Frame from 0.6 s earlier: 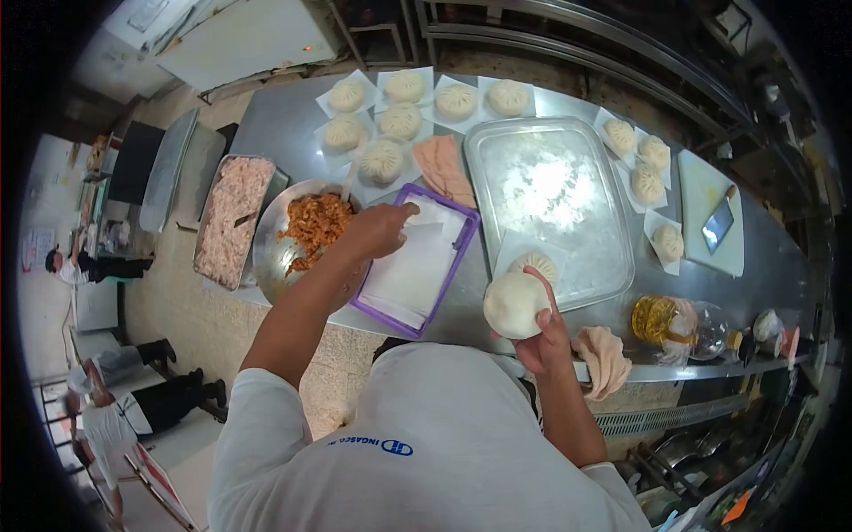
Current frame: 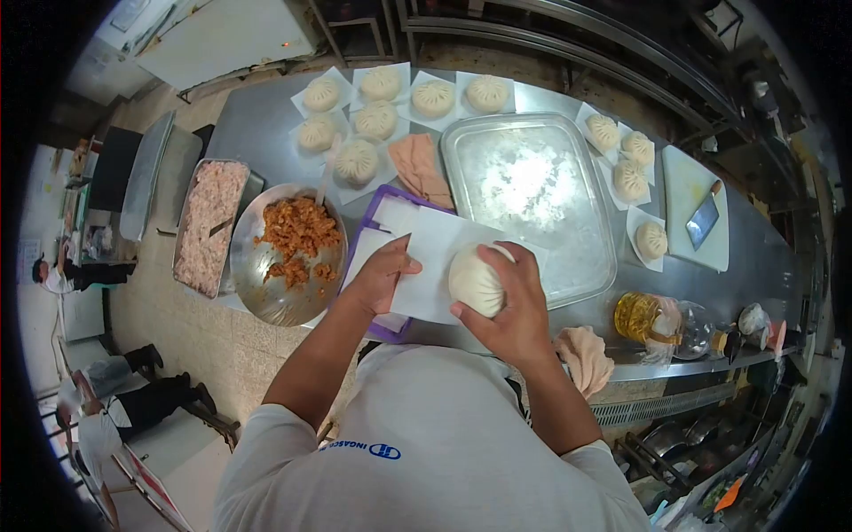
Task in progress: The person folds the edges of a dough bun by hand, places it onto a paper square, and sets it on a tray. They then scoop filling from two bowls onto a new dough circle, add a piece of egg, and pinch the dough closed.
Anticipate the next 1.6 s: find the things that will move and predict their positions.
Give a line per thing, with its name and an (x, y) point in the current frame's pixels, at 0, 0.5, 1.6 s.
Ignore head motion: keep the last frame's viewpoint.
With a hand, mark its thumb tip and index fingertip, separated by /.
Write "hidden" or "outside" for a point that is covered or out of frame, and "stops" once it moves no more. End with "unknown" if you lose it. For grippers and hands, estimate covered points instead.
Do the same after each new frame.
pleated white dough bun: (479, 279) (598, 238) (632, 213)
white paper square: (435, 277) (576, 239) (628, 220)
left hand: (416, 266)/(446, 240) (573, 191)/(597, 208) (473, 268)/(471, 267)
right hand: (459, 304)/(484, 246) (588, 249)/(606, 211) (503, 284)/(507, 247)

